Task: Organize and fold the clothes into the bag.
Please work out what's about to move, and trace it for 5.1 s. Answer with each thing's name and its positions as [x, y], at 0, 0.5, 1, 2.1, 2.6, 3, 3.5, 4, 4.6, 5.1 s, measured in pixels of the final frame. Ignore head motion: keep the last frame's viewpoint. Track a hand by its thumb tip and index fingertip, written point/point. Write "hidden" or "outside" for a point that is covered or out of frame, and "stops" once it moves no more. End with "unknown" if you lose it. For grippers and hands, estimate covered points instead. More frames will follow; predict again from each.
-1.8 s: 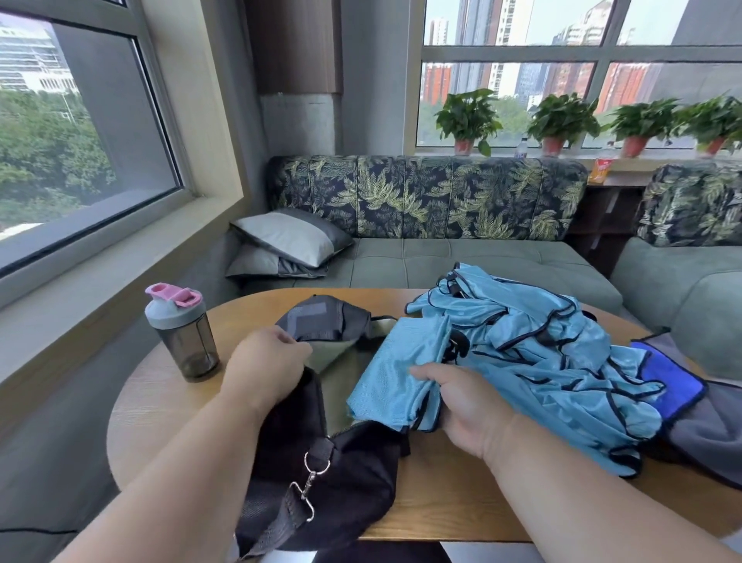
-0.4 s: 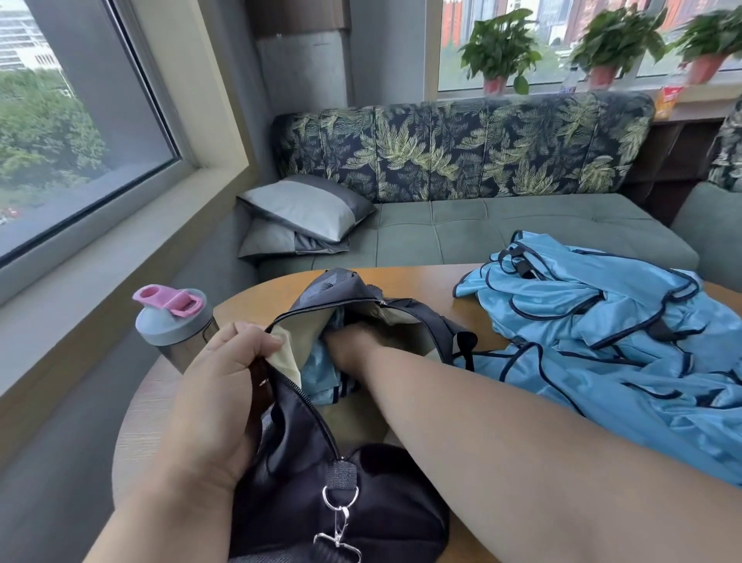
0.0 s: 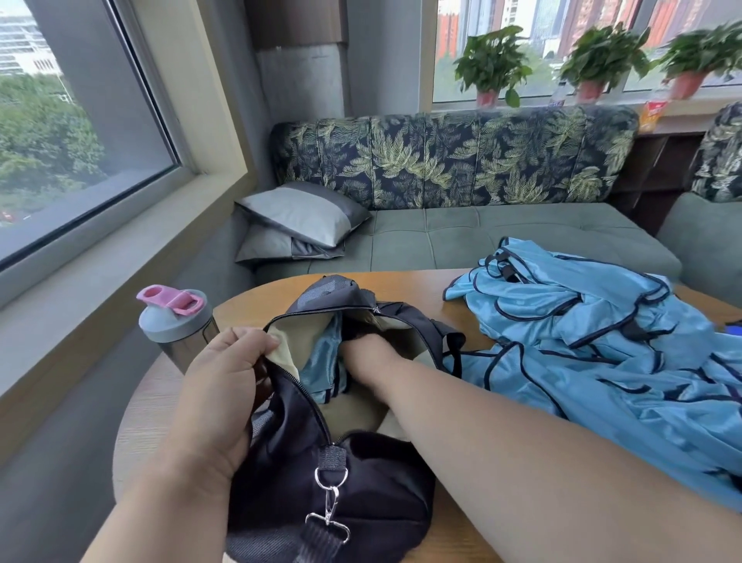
black duffel bag: [330, 435] [362, 444] [326, 448] stops
light blue sports vest with black trim: [603, 412] [603, 412] [603, 412] [596, 434] [583, 474] [572, 468] [530, 462] [530, 464] [527, 447] [564, 445]
left hand: [279, 346]/[265, 349] [332, 331]/[314, 326] [555, 404]/[543, 388] [519, 420]/[526, 435] [595, 512]/[576, 425] [577, 434]/[609, 430] [504, 440]/[538, 422] [543, 390]/[555, 390] [557, 367]/[567, 363] [506, 368]/[515, 368]
right hand: [345, 350]/[342, 359] [437, 357]/[419, 356] [653, 444]/[634, 427] [690, 460]/[691, 469] [689, 532]/[677, 542] outside/[728, 474] [674, 492]/[687, 435] [655, 556]/[634, 500] [623, 559]/[609, 509] outside/[718, 436]

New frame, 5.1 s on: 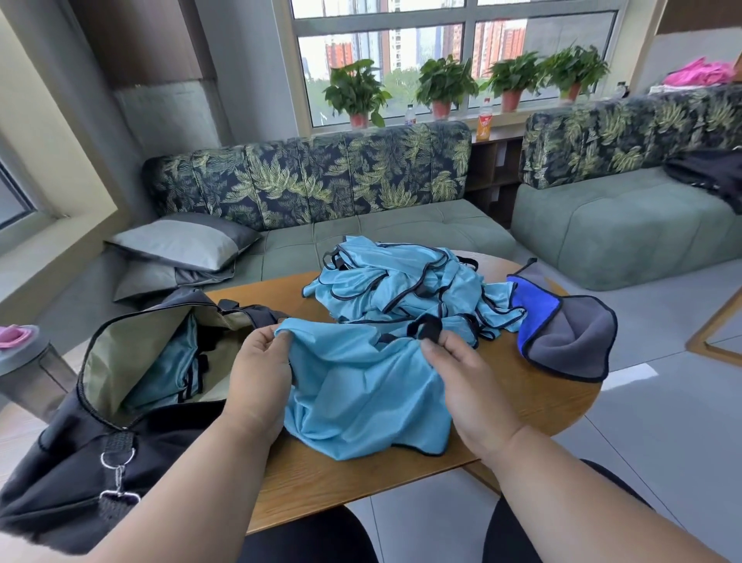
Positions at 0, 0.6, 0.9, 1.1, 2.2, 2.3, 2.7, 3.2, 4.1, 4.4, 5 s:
light blue sports vest with black trim: [365, 383] [377, 388] [372, 375] [361, 356] [339, 422] [347, 431] [343, 427] [354, 389] [352, 400] [352, 398] [340, 386]
left hand: [286, 329]/[297, 329] [340, 371]/[347, 333] [352, 384]/[353, 379] [301, 350]/[308, 364] [302, 280]/[276, 273] [318, 328]/[303, 299] [326, 488]/[358, 457] [300, 398]/[304, 394] [367, 468]/[345, 433] [354, 474]/[375, 457] [345, 418]/[344, 434]
right hand: [422, 342]/[411, 341] [404, 230]/[390, 239] [389, 221]/[373, 220] [380, 206]/[368, 206] [381, 429]/[374, 403] [390, 416]/[385, 389] [386, 464]/[371, 411] [416, 373]/[412, 340] [462, 469]/[437, 433] [456, 471]/[443, 449] [465, 397]/[443, 388]

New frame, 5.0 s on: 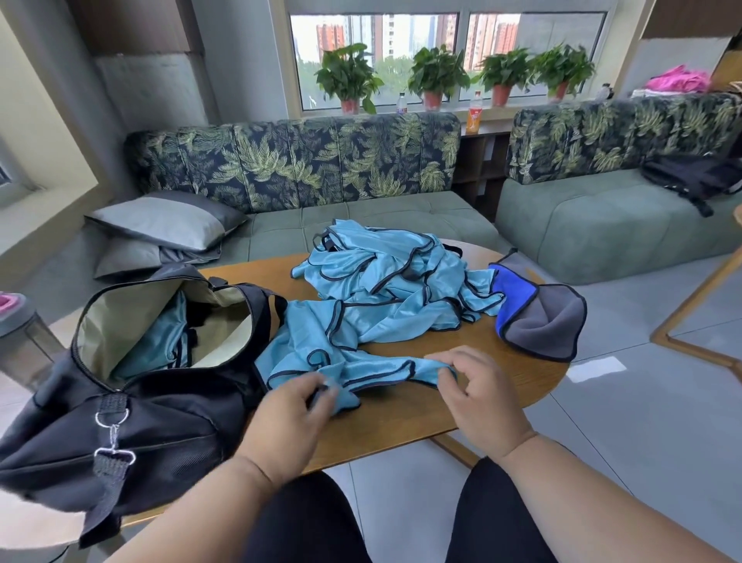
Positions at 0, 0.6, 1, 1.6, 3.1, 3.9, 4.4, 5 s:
light blue sports vest with black trim: [330, 358] [317, 308] [330, 286] [226, 191] [312, 254] [293, 352] [320, 358] [338, 369]
left hand: [334, 387]/[333, 401] [165, 44]/[188, 54] outside unknown
right hand: [446, 369]/[426, 361] [455, 56]/[440, 69] outside outside outside [313, 191]/[302, 190] [326, 155]/[322, 165] [359, 155]/[348, 160]

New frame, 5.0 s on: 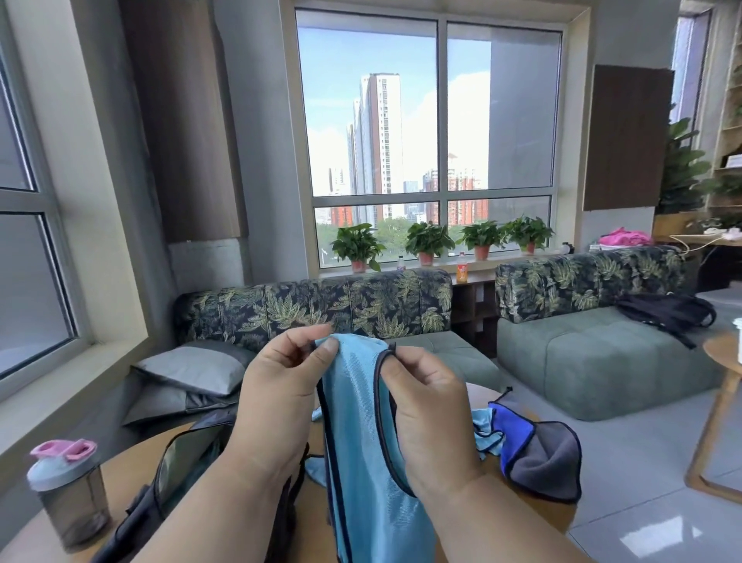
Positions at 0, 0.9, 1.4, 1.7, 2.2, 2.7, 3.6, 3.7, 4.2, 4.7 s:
light blue sports vest with black trim: [369, 482] [380, 496] [373, 490] [351, 486] [352, 487] [351, 475] [347, 478] [351, 479] [355, 474] [386, 447]
left hand: [335, 341]/[334, 330] [320, 369]/[323, 387] [324, 345]/[325, 336] [318, 336]/[318, 325] [315, 323]/[317, 314] [278, 321]/[278, 310] [258, 333]/[256, 325] [258, 335]/[255, 328] [256, 331]/[251, 323] [262, 311]/[260, 306]
right hand: [378, 353]/[371, 354] [378, 369]/[379, 371] [373, 394]/[390, 387] [361, 444]/[365, 444] [349, 461]/[346, 483] [384, 438]/[377, 458] [399, 438]/[407, 446] [399, 435]/[404, 437] [397, 425]/[423, 435] [407, 392]/[400, 356]

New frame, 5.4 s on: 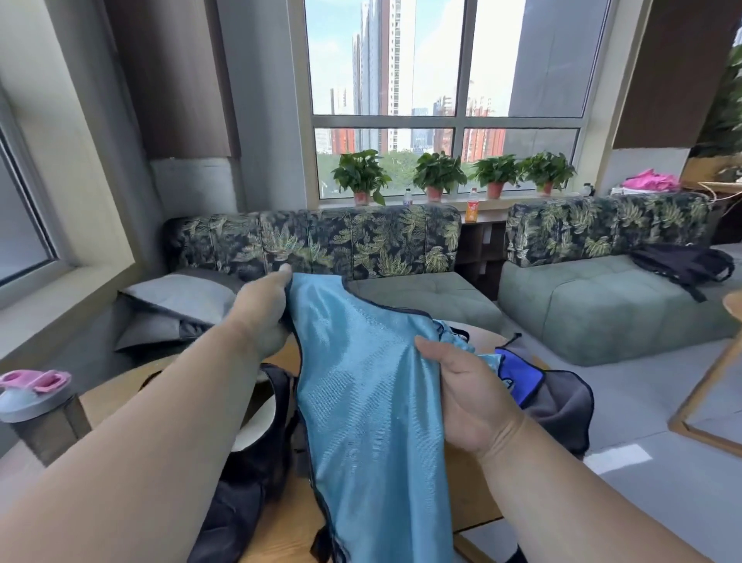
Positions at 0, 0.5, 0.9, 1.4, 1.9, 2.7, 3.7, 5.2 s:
light blue sports vest with black trim: [371, 418] [390, 423] [404, 419] [410, 417] [385, 447] [405, 471] [387, 432] [367, 484]
left hand: [295, 265]/[307, 282] [325, 396]/[378, 422] [341, 399]/[390, 412] [372, 395]/[361, 361] [340, 386]/[341, 355] [343, 389]/[354, 380] [323, 361]/[318, 375] [301, 516]/[302, 524]
right hand: [405, 351]/[367, 343] [422, 304]/[392, 304] [436, 293]/[413, 294] [448, 289]/[423, 294] [433, 378]/[410, 377] [438, 394]/[423, 375] [435, 348]/[427, 332] [441, 501]/[456, 520]

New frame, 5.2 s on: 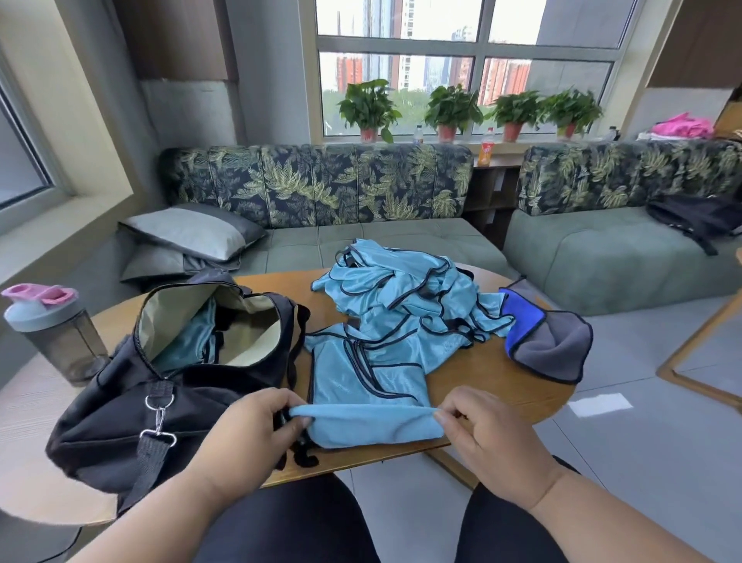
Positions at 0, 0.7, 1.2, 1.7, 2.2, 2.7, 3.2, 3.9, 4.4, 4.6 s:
light blue sports vest with black trim: [369, 395] [372, 370] [368, 372] [371, 330] [341, 413] [352, 427] [372, 421] [389, 423] [386, 419] [383, 419]
left hand: [306, 420]/[307, 426] [337, 340]/[324, 316] [343, 393]/[331, 361] [335, 386]/[319, 352] [298, 445]/[321, 407] [321, 430]/[328, 428] [347, 391]/[338, 407] [398, 426]/[392, 383] [370, 413]/[375, 416] [362, 405]/[374, 406]
right hand: [439, 410]/[452, 427] [415, 345]/[426, 358] [400, 385]/[421, 391] [394, 298]/[409, 297] [349, 444]/[366, 436] [361, 444]/[375, 447] [381, 407]/[392, 413] [422, 447]/[412, 410] [420, 411]/[414, 415] [414, 401]/[409, 407]

